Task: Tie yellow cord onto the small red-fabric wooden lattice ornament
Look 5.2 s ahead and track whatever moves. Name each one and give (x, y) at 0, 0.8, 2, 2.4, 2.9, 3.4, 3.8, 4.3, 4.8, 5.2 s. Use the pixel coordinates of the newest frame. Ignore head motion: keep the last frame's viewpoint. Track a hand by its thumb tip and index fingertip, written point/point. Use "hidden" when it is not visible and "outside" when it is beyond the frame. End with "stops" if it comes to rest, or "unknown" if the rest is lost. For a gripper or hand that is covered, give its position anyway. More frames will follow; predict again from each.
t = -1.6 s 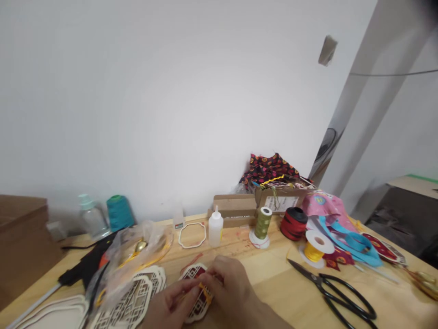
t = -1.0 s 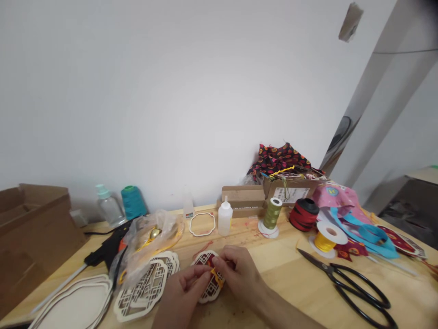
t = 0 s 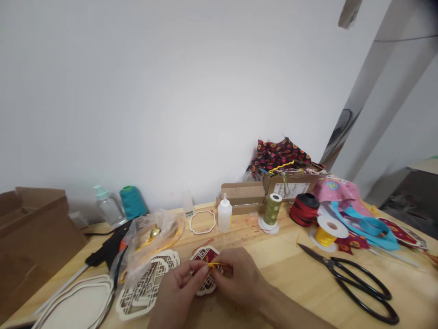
yellow knotted cord: (214, 266) (213, 266) (211, 262) (208, 265) (208, 264) (205, 263) (205, 262) (206, 261) (208, 265) (208, 264)
left hand: (211, 267)/(213, 266) (212, 271)/(212, 277) (216, 272)/(220, 273) (213, 272)/(219, 268) (212, 267)/(218, 263) (209, 266)/(214, 264) (209, 268)/(212, 263) (209, 267)/(212, 263) (213, 270)/(216, 268) (213, 270)/(215, 265)
right hand: (216, 269)/(211, 275) (218, 264)/(215, 266) (214, 261)/(208, 268) (209, 271)/(202, 268) (212, 276)/(202, 266) (212, 276)/(202, 276) (212, 274)/(204, 274) (213, 268)/(206, 271) (215, 267)/(213, 270) (215, 265)/(214, 268)

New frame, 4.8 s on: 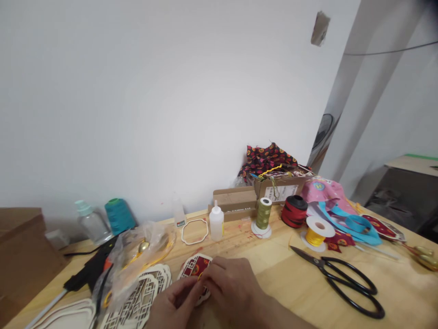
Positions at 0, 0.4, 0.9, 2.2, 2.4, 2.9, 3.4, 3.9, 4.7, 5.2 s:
left hand: (206, 283)/(209, 280) (205, 282)/(207, 277) (204, 282)/(204, 277) (205, 283)/(202, 267) (205, 281)/(202, 266) (205, 285)/(202, 269) (204, 278)/(202, 268) (205, 280)/(203, 271) (206, 284)/(209, 276) (205, 280)/(210, 273)
right hand: (208, 279)/(206, 282) (208, 277)/(207, 280) (208, 280)/(205, 283) (211, 281)/(202, 286) (211, 286)/(204, 288) (209, 306)/(202, 312) (219, 254)/(220, 253) (206, 267)/(210, 269) (205, 280)/(204, 284) (209, 270)/(207, 276)

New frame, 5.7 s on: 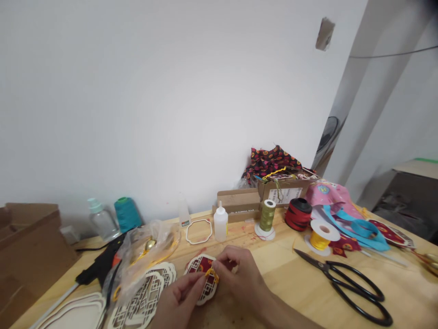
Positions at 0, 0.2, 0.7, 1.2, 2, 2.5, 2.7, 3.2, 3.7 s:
yellow knotted cord: (211, 273) (211, 274) (211, 275) (210, 281) (211, 284) (214, 289) (215, 283) (214, 283) (214, 278)
left hand: (209, 278)/(212, 271) (207, 277)/(209, 270) (208, 279)/(210, 271) (207, 279)/(211, 274) (213, 284)/(213, 279) (218, 289)/(218, 288) (215, 284)/(217, 283) (213, 280)/(216, 285) (214, 281)/(214, 274)
right hand: (216, 262)/(215, 271) (215, 263)/(215, 272) (213, 265)/(215, 272) (211, 276)/(212, 283) (217, 259)/(217, 271) (218, 256)/(217, 265) (217, 255)/(217, 264) (213, 265)/(215, 271) (221, 247)/(221, 256)

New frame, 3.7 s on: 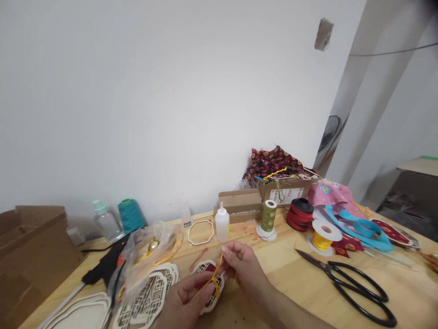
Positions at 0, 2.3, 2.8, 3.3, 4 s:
yellow knotted cord: (216, 278) hidden hidden (209, 280) (210, 284)

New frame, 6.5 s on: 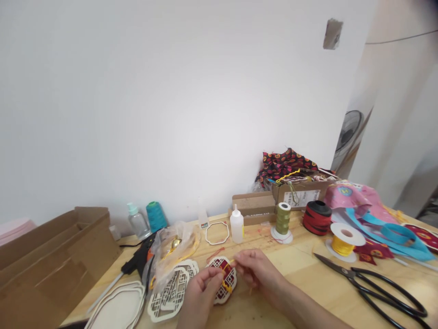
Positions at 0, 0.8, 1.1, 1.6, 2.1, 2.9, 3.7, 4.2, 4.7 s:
left hand: (227, 271)/(226, 276) (232, 275)/(230, 280) (227, 271)/(229, 275) (229, 272)/(230, 276) (231, 276)/(229, 279) (228, 276)/(225, 280) (228, 281)/(232, 280) (229, 275)/(231, 283) (230, 275)/(234, 281)
right hand: (235, 251)/(233, 270) (235, 254)/(236, 271) (236, 253)/(237, 269) (237, 253)/(240, 268) (237, 253)/(240, 268) (237, 263)/(233, 268) (225, 283)/(214, 281) (229, 279)/(219, 283) (227, 279)/(222, 280)

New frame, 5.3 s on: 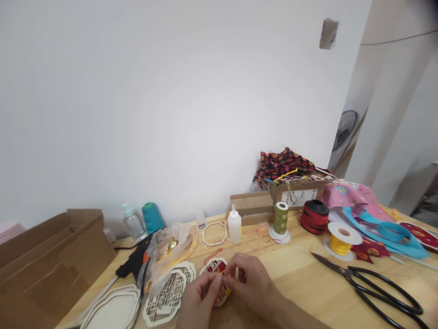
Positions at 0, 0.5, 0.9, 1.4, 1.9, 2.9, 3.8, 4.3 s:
yellow knotted cord: (224, 283) (224, 280) (223, 278) (221, 275) (222, 277) (229, 279) (230, 276) (222, 286)
left hand: (224, 275)/(229, 282) (227, 278)/(229, 277) (224, 277)/(224, 273) (222, 276)/(222, 271) (226, 280)/(224, 269) (227, 277)/(227, 272) (230, 280)/(229, 278) (229, 279)/(231, 280)
right hand: (227, 279)/(226, 279) (230, 278)/(227, 279) (227, 278)/(225, 279) (226, 277)/(222, 279) (227, 276)/(220, 278) (235, 260)/(233, 266) (245, 239)/(251, 246) (222, 279)/(223, 279)

